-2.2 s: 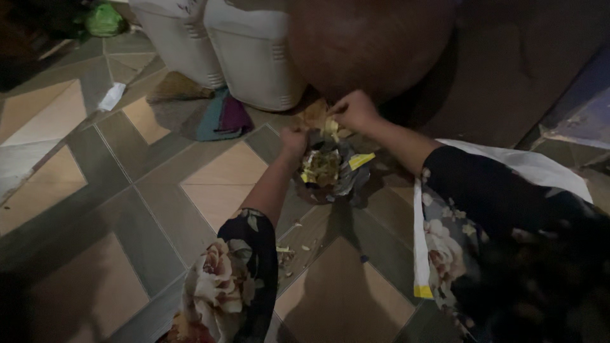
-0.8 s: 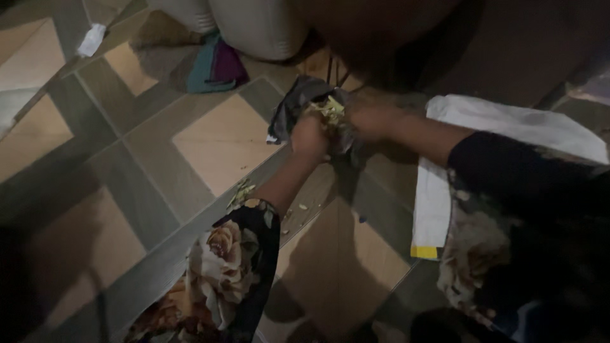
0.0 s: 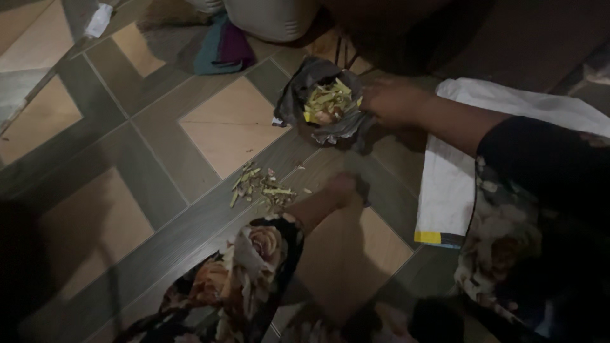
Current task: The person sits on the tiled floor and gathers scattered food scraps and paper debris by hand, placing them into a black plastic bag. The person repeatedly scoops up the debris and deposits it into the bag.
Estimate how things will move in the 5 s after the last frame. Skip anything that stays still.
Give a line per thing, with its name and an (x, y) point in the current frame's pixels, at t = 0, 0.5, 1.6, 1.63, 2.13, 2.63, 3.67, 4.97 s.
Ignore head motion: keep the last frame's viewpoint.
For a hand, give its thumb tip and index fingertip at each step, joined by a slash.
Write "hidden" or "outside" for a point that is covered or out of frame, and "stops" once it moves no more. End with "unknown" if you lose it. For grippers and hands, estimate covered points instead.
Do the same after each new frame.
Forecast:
black plastic bag of scraps: (322, 103) (324, 103) (325, 89) (326, 89) (326, 91) (331, 93) (325, 99) (325, 99)
white woven shopping bag: (472, 152) (472, 152) (537, 132) (540, 128) (576, 57) outside outside (533, 83)
left hand: (356, 194)/(359, 184) (363, 212)/(366, 208) (362, 102)/(370, 83) (364, 100)/(372, 82) (377, 105)/(384, 90) (390, 105)/(394, 97) (530, 81)/(572, 55) (412, 171)/(417, 160)
right hand: (378, 118)/(364, 106) (374, 119)/(364, 112) (461, 139)/(460, 137) (463, 139)/(463, 138) (605, 54)/(601, 37) outside unknown

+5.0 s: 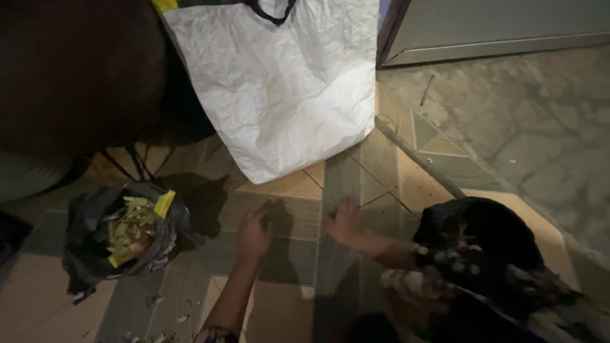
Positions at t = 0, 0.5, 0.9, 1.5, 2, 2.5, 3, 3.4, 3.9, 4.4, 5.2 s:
pile of vegetable scraps: (152, 335) (152, 335) (152, 335) (152, 335) (152, 335) outside outside outside outside outside outside
left hand: (270, 223)/(266, 210) (259, 237)/(257, 224) (259, 240)/(256, 226) (253, 251)/(253, 234) (223, 282)/(214, 264) outside outside outside/(155, 336) outside outside outside
right hand: (327, 219)/(346, 196) (339, 218)/(365, 203) (333, 238)/(346, 217) (342, 194)/(354, 185) (252, 227)/(251, 212) (217, 326)/(206, 296) (248, 333)/(241, 301) (304, 308)/(312, 272) outside/(152, 335) outside outside

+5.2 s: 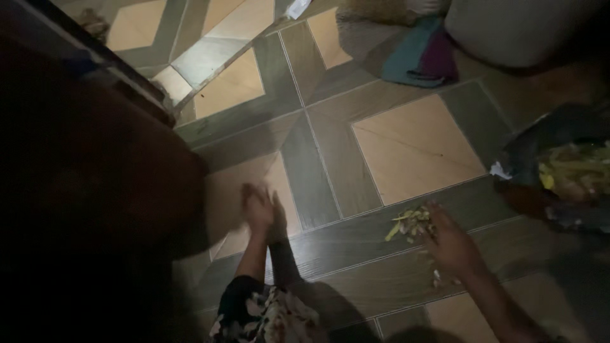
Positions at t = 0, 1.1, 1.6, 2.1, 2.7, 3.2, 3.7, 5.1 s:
pile of vegetable scraps: (415, 226) (410, 225) (411, 225) (417, 218) (420, 230) (421, 242) (428, 243) outside
left hand: (268, 190)/(251, 183) (344, 161)/(331, 144) (389, 145)/(381, 130) (428, 142)/(424, 120) (406, 220)/(413, 191) (401, 218)/(402, 211) (405, 217)/(416, 205) outside/(608, 100)
right hand: (422, 228)/(430, 203) (418, 224)/(424, 200) (420, 226)/(426, 197) (426, 227)/(427, 197) (432, 238)/(431, 208) (433, 240)/(436, 228) (437, 232)/(436, 225) outside

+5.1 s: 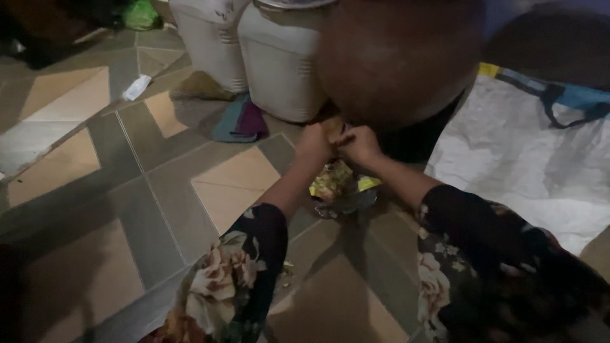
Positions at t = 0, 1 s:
pile of vegetable scraps: (334, 139) (332, 184)
left hand: (331, 145)/(323, 140) (317, 159)/(321, 154)
right hand: (336, 146)/(339, 142) (346, 175)/(340, 168)

